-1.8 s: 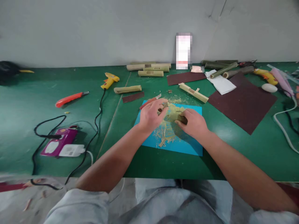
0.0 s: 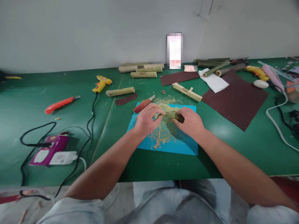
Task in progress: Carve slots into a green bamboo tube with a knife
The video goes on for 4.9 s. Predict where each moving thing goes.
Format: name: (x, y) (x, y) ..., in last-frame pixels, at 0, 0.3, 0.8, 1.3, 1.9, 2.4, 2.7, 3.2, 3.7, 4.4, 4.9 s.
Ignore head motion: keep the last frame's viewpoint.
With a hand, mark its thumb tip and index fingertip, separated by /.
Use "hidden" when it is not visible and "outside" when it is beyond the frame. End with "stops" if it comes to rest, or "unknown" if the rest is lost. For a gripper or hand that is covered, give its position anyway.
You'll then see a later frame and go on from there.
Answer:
left hand: (161, 114)/(165, 115) (161, 114)/(164, 115) (159, 114)/(160, 111) (163, 115)/(162, 113) (164, 116)/(163, 116) (165, 115)/(162, 116) (166, 116)/(163, 117) (165, 116)/(163, 117) (166, 117)/(163, 117) (166, 118)/(164, 119) (165, 115)/(163, 117)

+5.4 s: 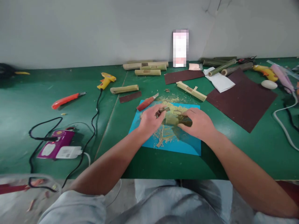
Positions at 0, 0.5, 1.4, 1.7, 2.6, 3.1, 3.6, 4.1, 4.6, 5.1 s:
green bamboo tube with carved slot: (178, 120) (177, 123) (179, 119) (178, 119) (178, 107) (181, 107) (182, 107) (177, 111) stops
left hand: (165, 112)/(167, 107) (163, 113)/(167, 112) (166, 113)/(170, 109) (166, 113)/(170, 108) (160, 110)/(162, 103) (162, 110)/(164, 104) stops
right hand: (179, 125)/(182, 118) (183, 126)/(182, 122) (181, 124)/(185, 120) (180, 125)/(185, 124) (181, 117)/(183, 113) (180, 118)/(183, 113) (181, 119)/(183, 115) (177, 122)/(179, 118) stops

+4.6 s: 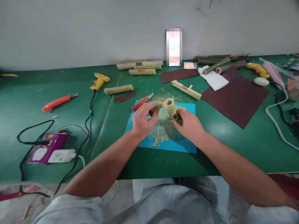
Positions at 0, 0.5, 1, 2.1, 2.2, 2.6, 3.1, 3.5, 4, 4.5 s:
green bamboo tube with carved slot: (172, 110) (173, 109) (172, 108) (172, 117) stops
small folded piece of dark sandpaper: (155, 109) (155, 109) (155, 109) (159, 111) (159, 111) (162, 113) (158, 109) (167, 121) (165, 120) (161, 113)
left hand: (158, 110)/(159, 103) (158, 110)/(159, 103) (158, 110)/(160, 103) (164, 110)/(166, 108) (164, 111)/(166, 108) (168, 113)/(170, 113) (166, 112)/(168, 111) (168, 115)/(172, 114) (168, 114)/(171, 112) (164, 111)/(167, 108)
right hand: (173, 121)/(175, 117) (173, 120)/(176, 117) (174, 120)/(176, 117) (175, 121)/(177, 123) stops

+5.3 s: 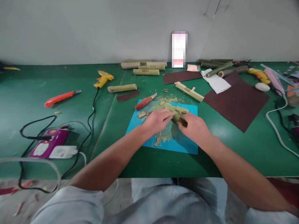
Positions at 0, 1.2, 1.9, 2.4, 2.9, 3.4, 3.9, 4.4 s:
small folded piece of dark sandpaper: (168, 117) (163, 110) (164, 115) (166, 121) (165, 120) (161, 115) (160, 111) (160, 111)
left hand: (171, 114)/(175, 112) (168, 112)/(172, 110) (168, 114)/(172, 112) (168, 115)/(172, 113) (168, 115)/(172, 113) (167, 113)/(171, 113) stops
right hand: (180, 122)/(182, 124) (176, 126)/(180, 122) (176, 125)/(180, 123) (177, 126)/(179, 124) (176, 127)/(178, 123) stops

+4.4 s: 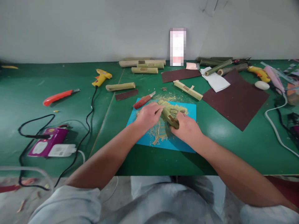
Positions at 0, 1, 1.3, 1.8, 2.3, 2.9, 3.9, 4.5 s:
small folded piece of dark sandpaper: (158, 111) (161, 118) (157, 113) (158, 112) (160, 115) (157, 112) (158, 112) (168, 123)
left hand: (164, 112)/(167, 112) (164, 113)/(168, 112) (159, 109)/(163, 106) (162, 110)/(166, 106) (165, 113)/(169, 112) (161, 109)/(164, 107) (163, 112)/(167, 111) (169, 121)/(174, 119)

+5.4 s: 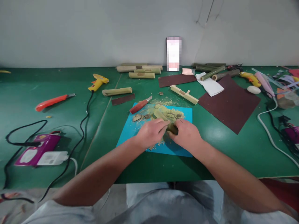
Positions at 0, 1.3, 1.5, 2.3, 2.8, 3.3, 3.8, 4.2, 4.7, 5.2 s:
small folded piece of dark sandpaper: (164, 128) (153, 115) (161, 124) (160, 125) (154, 118) (157, 121) (152, 116) (160, 124) (165, 129) (168, 130)
left hand: (164, 123)/(169, 120) (157, 113)/(159, 112) (164, 121)/(165, 120) (163, 121)/(165, 121) (159, 117)/(161, 116) (162, 120)/(165, 118) (156, 113)/(158, 110) (167, 124)/(168, 125) (167, 124)/(168, 126) (172, 129)/(172, 131)

